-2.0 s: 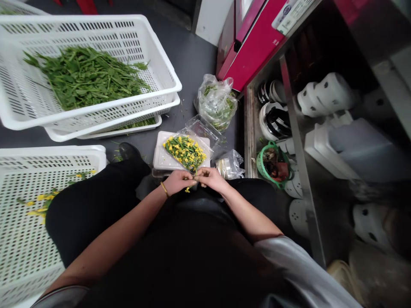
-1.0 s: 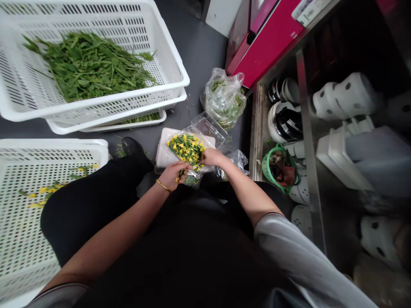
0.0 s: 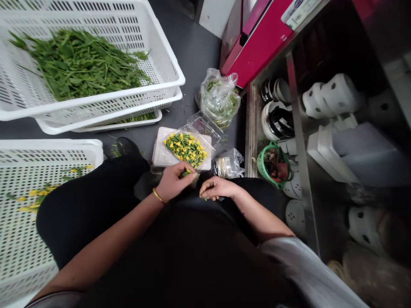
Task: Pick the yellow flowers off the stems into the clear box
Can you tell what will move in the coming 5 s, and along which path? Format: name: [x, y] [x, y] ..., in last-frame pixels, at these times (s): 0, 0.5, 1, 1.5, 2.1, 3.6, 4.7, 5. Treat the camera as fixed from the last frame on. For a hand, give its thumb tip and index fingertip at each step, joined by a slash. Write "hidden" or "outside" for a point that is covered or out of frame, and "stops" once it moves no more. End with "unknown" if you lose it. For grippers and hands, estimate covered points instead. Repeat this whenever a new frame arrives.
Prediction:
bunch of yellow-flowered green stems: [186, 174] [174, 169] [186, 174] [182, 178] [179, 175] [188, 180] [187, 187] [181, 176]
left hand: [194, 174]/[193, 175] [184, 160]/[184, 163] [197, 174]/[192, 177] [191, 169]/[190, 172] [190, 164]/[190, 167] [197, 173]/[194, 175] [198, 184]/[199, 185] [195, 169]/[191, 170]
right hand: [203, 191]/[202, 190] [199, 161]/[201, 157] [193, 176]/[196, 177] [200, 181]/[202, 183] [200, 152]/[201, 153] [201, 176]/[197, 173] [198, 158]/[199, 158] [205, 164]/[209, 167]

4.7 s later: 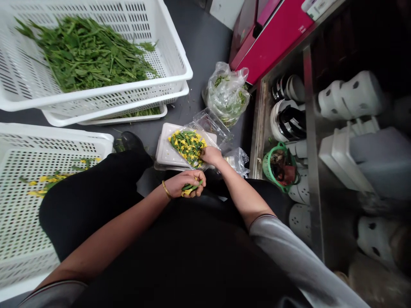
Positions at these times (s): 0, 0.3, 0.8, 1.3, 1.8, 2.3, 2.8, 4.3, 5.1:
bunch of yellow-flowered green stems: [190, 188] [185, 176] [195, 180] [188, 183] [186, 181] [191, 186] [198, 189] [188, 187] [191, 177]
left hand: [202, 185]/[203, 186] [199, 169]/[195, 170] [205, 181]/[201, 181] [201, 176]/[198, 178] [200, 173]/[200, 175] [203, 175]/[203, 189] [204, 190]/[200, 192] [200, 177]/[200, 178] [202, 169]/[202, 165]
right hand: [202, 157]/[203, 156] [209, 164]/[213, 167] [204, 177]/[206, 178] [208, 178]/[208, 178] [199, 151]/[200, 153] [209, 188]/[208, 187] [209, 192]/[209, 191] [203, 185]/[209, 188] [206, 160]/[208, 165]

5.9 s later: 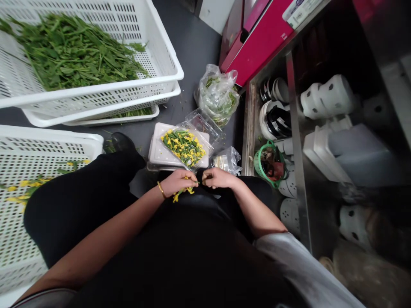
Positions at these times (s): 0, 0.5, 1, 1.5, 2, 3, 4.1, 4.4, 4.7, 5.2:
bunch of yellow-flowered green stems: [184, 189] [183, 185] [181, 172] [185, 187] [184, 185] [182, 187] [183, 189] [182, 180] [185, 184] [187, 190]
left hand: [197, 182]/[198, 183] [195, 180]/[201, 175] [189, 162]/[188, 157] [197, 182]/[196, 183] [192, 172]/[196, 177] [196, 178]/[199, 173] [193, 177]/[194, 179] [194, 168]/[190, 170] [198, 176]/[196, 174] [198, 181]/[196, 179]
right hand: [203, 178]/[203, 179] [196, 147]/[194, 145] [192, 159]/[194, 160] [197, 178]/[201, 183] [204, 157]/[201, 156] [196, 144]/[196, 144] [196, 151]/[199, 149] [197, 149]/[198, 149] [196, 168]/[194, 169] [199, 183]/[193, 179]

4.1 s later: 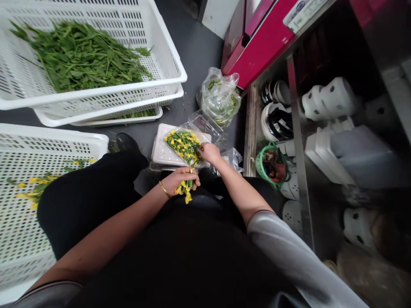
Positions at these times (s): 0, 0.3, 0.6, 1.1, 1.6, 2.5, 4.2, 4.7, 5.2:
bunch of yellow-flowered green stems: [186, 188] [185, 179] [188, 183] [190, 189] [185, 185] [184, 189] [166, 176] [94, 195] [24, 214]
bunch of yellow-flowered green stems: hidden hidden hidden hidden hidden hidden hidden [200, 148] [198, 179]
left hand: [196, 177]/[196, 178] [197, 168]/[193, 170] [200, 175]/[199, 174] [201, 181]/[199, 179] [196, 175]/[200, 168] [199, 183]/[196, 177] [172, 164]/[172, 161] unknown
right hand: [199, 152]/[201, 150] [200, 149]/[201, 150] [198, 168]/[196, 169] [201, 182]/[196, 179] [197, 154]/[200, 153] [201, 152]/[201, 152] [205, 178]/[206, 178] [202, 148]/[203, 148] [206, 171]/[205, 171]

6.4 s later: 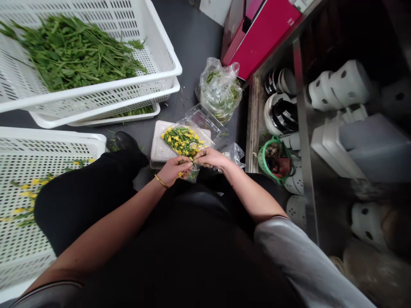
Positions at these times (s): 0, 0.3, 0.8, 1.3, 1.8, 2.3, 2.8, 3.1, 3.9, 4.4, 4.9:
bunch of yellow-flowered green stems: [186, 167] [179, 177] [174, 168] [184, 178] [190, 186] [182, 184] [178, 174] [178, 174] [191, 189] [176, 174] [172, 182]
left hand: [192, 164]/[190, 164] [189, 168]/[186, 170] [183, 159]/[183, 161] [192, 167]/[189, 172] [197, 185]/[195, 188] [190, 178]/[191, 186] [183, 160]/[191, 166] [193, 169]/[192, 166] [195, 198]/[196, 198] [180, 167]/[185, 171] [181, 174]/[182, 182]
right hand: [194, 159]/[195, 160] [199, 159]/[200, 162] [196, 157]/[194, 159] [195, 177]/[190, 176] [196, 183]/[198, 184] [199, 158]/[198, 158] [197, 156]/[197, 155] [199, 161]/[200, 164] [198, 186]/[202, 191] [199, 169]/[199, 171] [195, 186]/[196, 181]

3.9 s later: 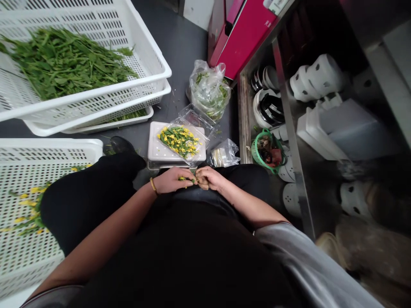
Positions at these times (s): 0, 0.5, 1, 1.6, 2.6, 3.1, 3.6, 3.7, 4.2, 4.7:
bunch of yellow-flowered green stems: [188, 179] [173, 166] [170, 172] [182, 170] [183, 158] [184, 165] [183, 171] [181, 172] [187, 179] [183, 184]
left hand: [192, 185]/[194, 186] [176, 158]/[181, 162] [177, 165]/[179, 172] [192, 170]/[195, 158] [188, 161]/[187, 157] [189, 156]/[188, 163] [190, 163]/[190, 167] [191, 167]/[190, 170] [196, 181]/[191, 183] [190, 181]/[191, 188]
right hand: [194, 176]/[199, 181] [194, 160]/[194, 163] [192, 176]/[192, 173] [187, 149]/[187, 147] [190, 155]/[194, 157] [186, 155]/[188, 156] [193, 155]/[200, 160] [189, 157]/[195, 162] [196, 172]/[198, 173] [193, 173]/[196, 176]

